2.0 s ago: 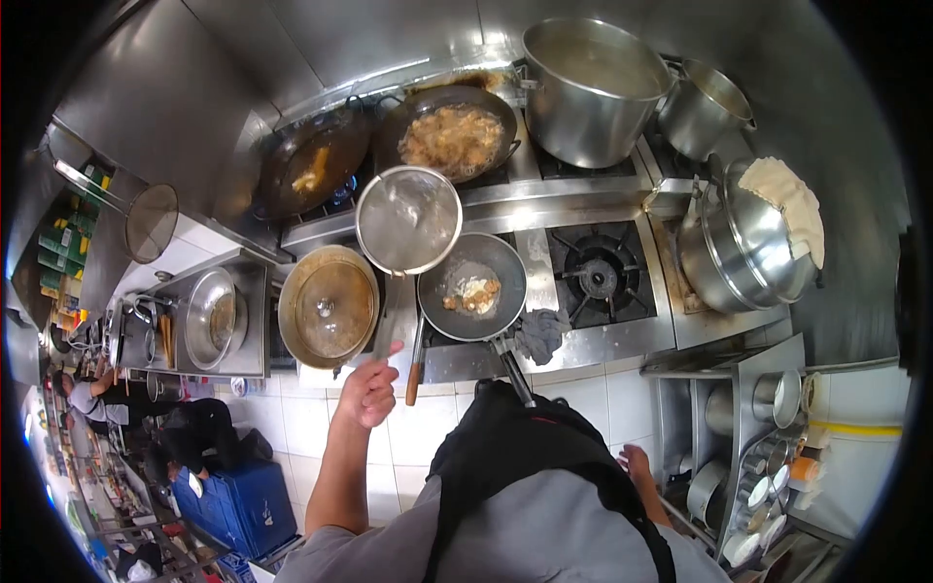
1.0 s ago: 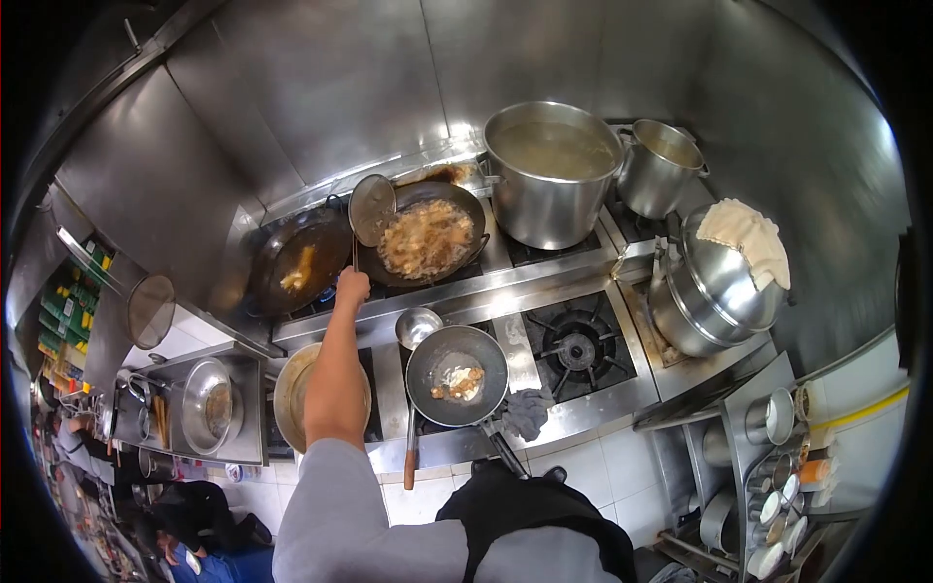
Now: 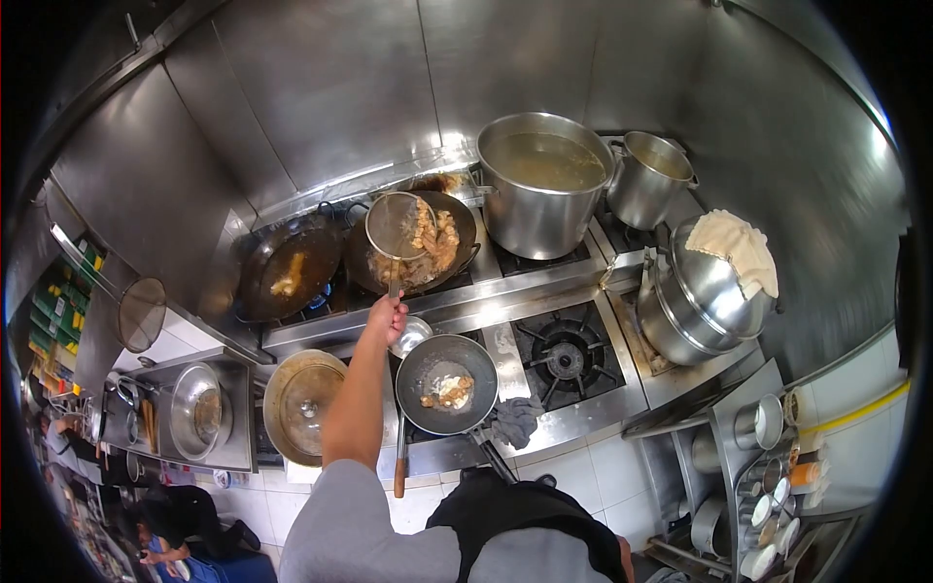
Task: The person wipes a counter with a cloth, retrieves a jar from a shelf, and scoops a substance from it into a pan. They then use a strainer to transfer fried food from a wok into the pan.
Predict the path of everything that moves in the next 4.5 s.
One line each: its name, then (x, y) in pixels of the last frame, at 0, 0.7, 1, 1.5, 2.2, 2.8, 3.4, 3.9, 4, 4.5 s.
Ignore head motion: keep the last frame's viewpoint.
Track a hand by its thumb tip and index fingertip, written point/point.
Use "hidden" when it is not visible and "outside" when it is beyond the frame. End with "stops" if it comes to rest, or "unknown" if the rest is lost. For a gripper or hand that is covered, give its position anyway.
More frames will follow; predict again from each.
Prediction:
metal mesh strainer: (399, 227) (387, 232) (387, 255) (374, 252) (385, 267) (404, 346) (389, 378) (195, 419) (173, 423) (157, 431)
scoop of fried food pieces: (424, 227) (410, 223) (409, 246) (392, 234) (400, 247) (421, 344) (446, 391) stops
left hand: (401, 299)/(404, 293) (387, 317)/(392, 309) (383, 330)/(388, 324) (374, 342)/(380, 334) (377, 345)/(384, 338) (384, 461)/(389, 447) (390, 492)/(396, 477) (240, 518)/(243, 504) (220, 515)/(221, 501) (201, 486)/(190, 478)
right hand: (616, 535)/(615, 532) (610, 532)/(609, 528) (607, 528)/(606, 525) (611, 514)/(608, 511) (609, 512)/(606, 509) (608, 516)/(605, 515) (594, 495)/(592, 493) (506, 503)/(506, 499) (493, 501)/(494, 498) (454, 526)/(456, 523)

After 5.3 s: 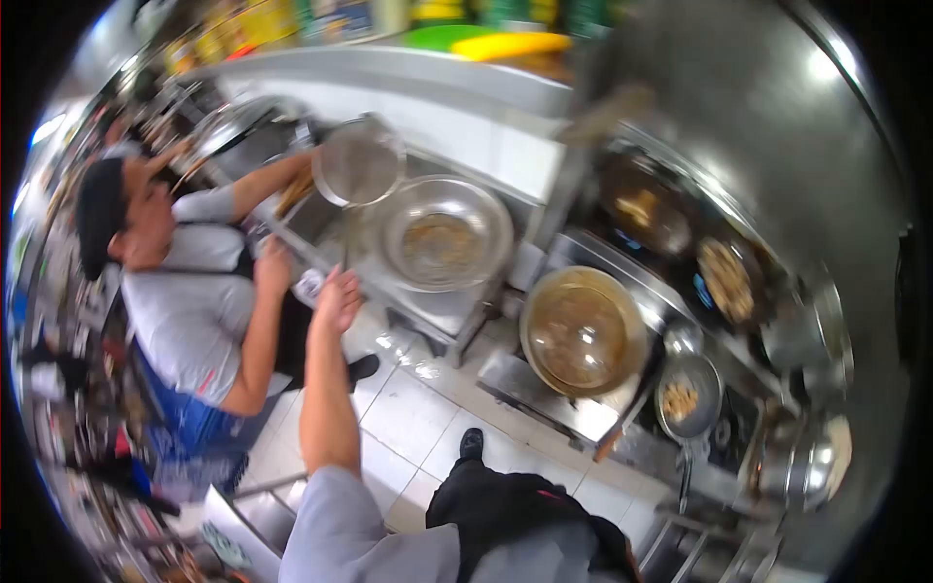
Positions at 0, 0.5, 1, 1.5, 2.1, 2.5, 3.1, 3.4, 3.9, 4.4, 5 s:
metal mesh strainer: (359, 165) (723, 274) (759, 270) (758, 256) (770, 273) (776, 289) (778, 303) (770, 266) (765, 298) (776, 318) (779, 315)
left hand: (347, 267)/(347, 283) (642, 355)/(646, 352) (731, 316)/(724, 297) (730, 287)/(730, 283) (734, 308)/(725, 282) (730, 314)/(736, 294) (736, 317)/(741, 297) (734, 298)/(733, 274) (743, 332)/(745, 333) (761, 335)/(763, 336) (762, 335)/(762, 334)
right hand: (610, 534)/(607, 532) (605, 555)/(601, 554) (637, 576)/(635, 575) (654, 572)/(651, 569) outside (679, 555)/(676, 552) (654, 569)/(652, 566) (655, 566)/(653, 563) (647, 564)/(644, 561) (653, 563)/(650, 560) (655, 566)/(653, 563)

